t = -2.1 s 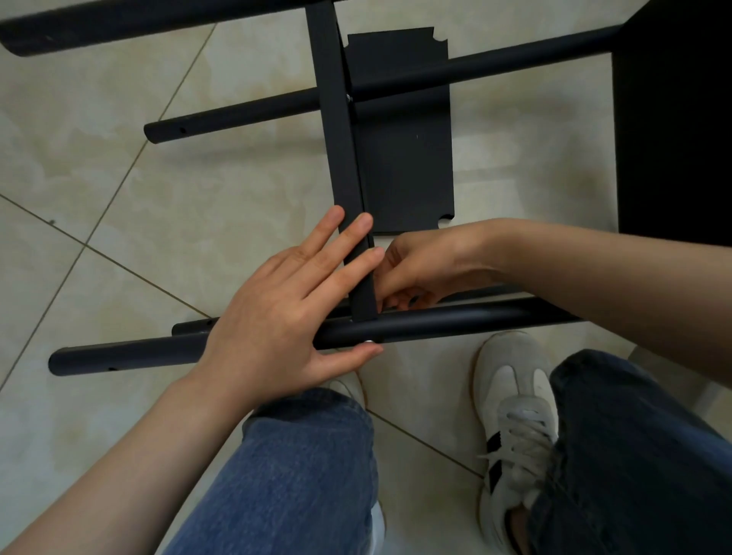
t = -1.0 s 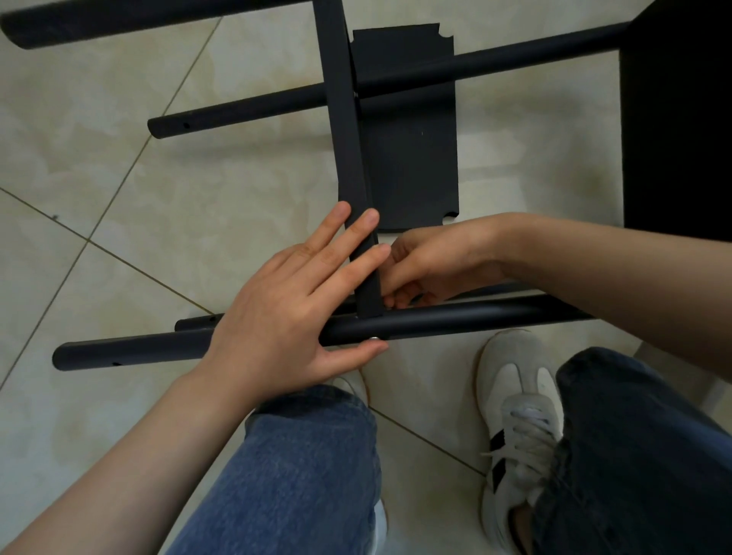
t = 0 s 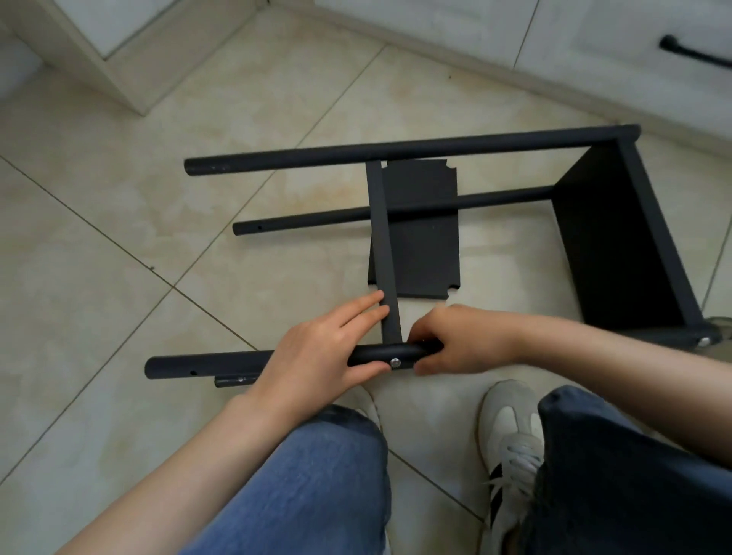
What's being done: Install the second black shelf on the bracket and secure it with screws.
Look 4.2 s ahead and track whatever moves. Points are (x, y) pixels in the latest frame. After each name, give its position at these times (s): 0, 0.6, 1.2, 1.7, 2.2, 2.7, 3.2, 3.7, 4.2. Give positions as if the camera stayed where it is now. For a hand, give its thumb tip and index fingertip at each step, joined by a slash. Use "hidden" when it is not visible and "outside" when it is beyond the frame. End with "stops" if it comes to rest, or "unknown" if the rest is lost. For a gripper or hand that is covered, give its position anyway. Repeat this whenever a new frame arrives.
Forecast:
black metal shelf rack: (383, 252) (385, 242) (396, 192) (421, 96) outside outside outside outside outside
left hand: (389, 362)/(386, 308) (317, 326)/(327, 344) (318, 181)/(320, 180) (355, 15)/(351, 13) outside outside unknown
right hand: (408, 362)/(410, 357) (397, 324)/(402, 323) (414, 226)/(414, 228) (454, 137)/(448, 139) (560, 97)/(545, 104) outside outside outside outside

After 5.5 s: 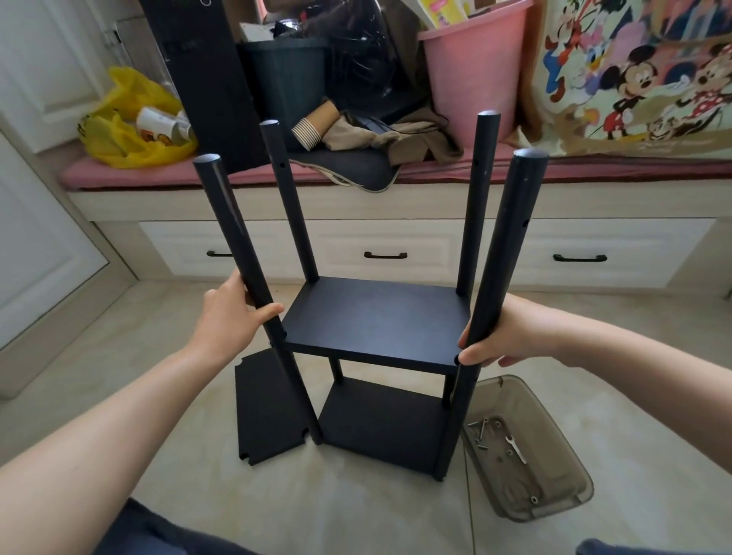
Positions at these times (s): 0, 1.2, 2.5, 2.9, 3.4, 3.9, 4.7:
translucent plastic hardware bin: (524, 446) (524, 446) (524, 446) (524, 446) (520, 449) (511, 483) (511, 483)
left hand: (284, 306)/(264, 292) (431, 401)/(429, 350) (467, 385)/(442, 337) (464, 382)/(440, 336) (463, 384)/(439, 339) stops
right hand: (458, 359)/(465, 344) (475, 372)/(466, 351) (468, 359)/(461, 346) (494, 399)/(496, 396) (472, 477)/(493, 488) (477, 495)/(486, 513) (480, 518)/(474, 506)

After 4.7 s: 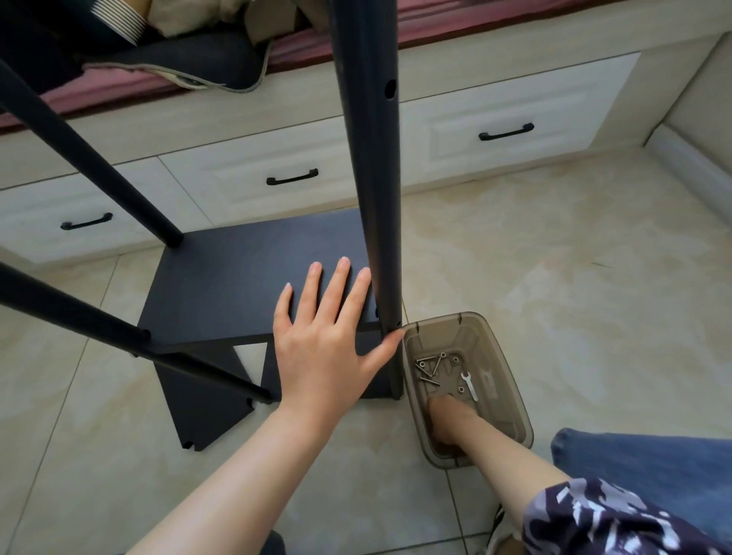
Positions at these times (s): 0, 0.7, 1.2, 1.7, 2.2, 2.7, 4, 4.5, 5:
silver screw: hidden (423, 319) (415, 337) (409, 336) (404, 332) (401, 332) (383, 326) (384, 325) hidden
left hand: (393, 319)/(356, 275) (395, 326)/(356, 272) (370, 348)/(359, 293) (363, 349)/(360, 294) (368, 334)/(374, 345) (369, 311)/(383, 313) (372, 314)/(388, 315) (373, 315)/(390, 314) (370, 313)/(379, 304)
right hand: (443, 426)/(436, 414) (425, 308)/(426, 307) (425, 346)/(430, 362) (416, 344)/(419, 358) (407, 338)/(407, 351) (402, 331)/(405, 345) (405, 334)/(381, 316) (404, 335)/(380, 317) (396, 328)/(376, 311)

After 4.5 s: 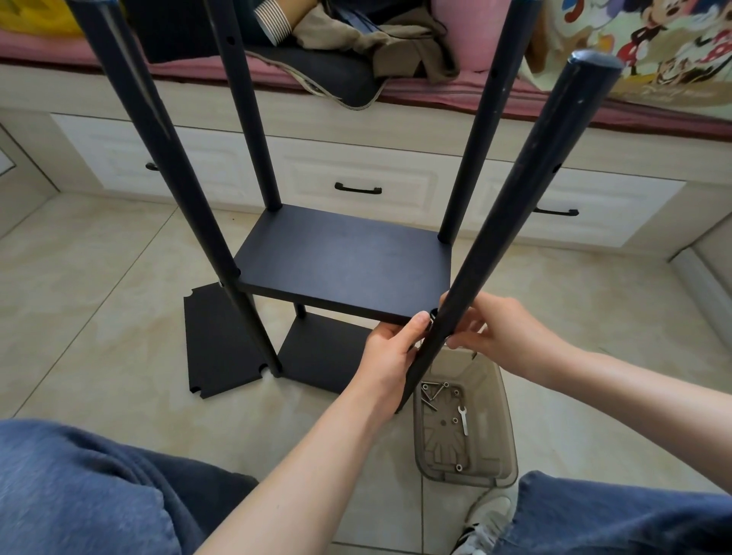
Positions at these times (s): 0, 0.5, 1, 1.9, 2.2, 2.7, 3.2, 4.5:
black metal shelf rack: (347, 261) (344, 261) (342, 261) (336, 257) (335, 255) (335, 257) (331, 258) (357, 264)
left hand: (425, 317)/(436, 322) (425, 313)/(431, 310) (430, 325)/(428, 315) (442, 334)/(428, 299) (440, 335)/(427, 302) (436, 330)/(413, 287) (431, 329)/(407, 291) (429, 331)/(408, 303)
right hand: (447, 340)/(440, 316) (441, 333)/(436, 311) (443, 338)/(422, 294) (454, 317)/(430, 294) (426, 299)/(417, 313) (423, 295)/(413, 313) (443, 310)/(433, 321) (462, 413)/(452, 402)

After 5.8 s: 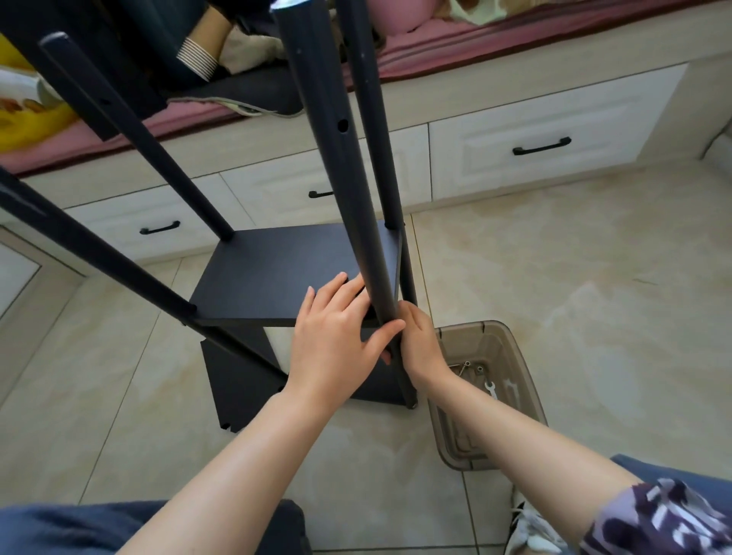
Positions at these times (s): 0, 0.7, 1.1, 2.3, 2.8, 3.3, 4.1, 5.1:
black metal shelf rack: (292, 275) (202, 240) (133, 252) (156, 345) (153, 364) (155, 376) (164, 379) (167, 405)
left hand: (399, 320)/(380, 292) (243, 234)/(233, 232) (154, 253)/(149, 257) (158, 372)/(165, 353) (157, 399)/(179, 399) (178, 417)/(176, 457) (183, 427)/(187, 384) (194, 454)/(175, 397)
right hand: (399, 303)/(387, 328) (279, 223)/(278, 250) (203, 232)/(206, 254) (183, 313)/(202, 324) (188, 338)/(207, 348) (193, 356)/(212, 367) (200, 389)/(203, 398) (192, 430)/(190, 432)

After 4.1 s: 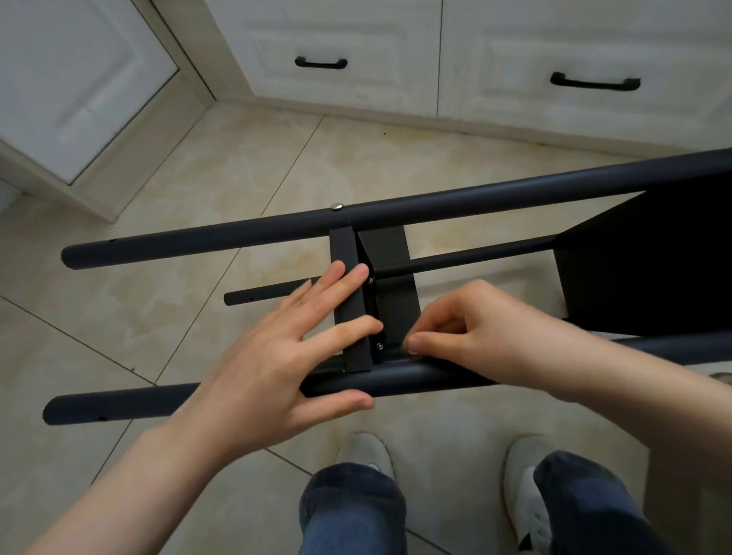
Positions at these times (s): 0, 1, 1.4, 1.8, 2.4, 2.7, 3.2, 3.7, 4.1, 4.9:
black metal shelf rack: (352, 300) (349, 341) (351, 345) (354, 350) (356, 356) (359, 358) (357, 350) stops
silver screw: hidden (365, 441) (365, 445) (367, 455) hidden hidden hidden hidden hidden hidden
left hand: (374, 392)/(378, 318) (379, 436)/(362, 334) (379, 441)/(362, 341) (380, 449)/(365, 349) (383, 452)/(367, 350) (386, 455)/(370, 353) (385, 447)/(370, 346) stops
right hand: (398, 337)/(401, 354) (365, 383)/(363, 385) (369, 396)/(365, 396) (363, 398)/(360, 404) (364, 407)/(373, 418) (365, 412)/(372, 424) (368, 405)/(375, 414) (369, 402)/(376, 410) (372, 401)/(378, 410) (367, 397)/(378, 409)

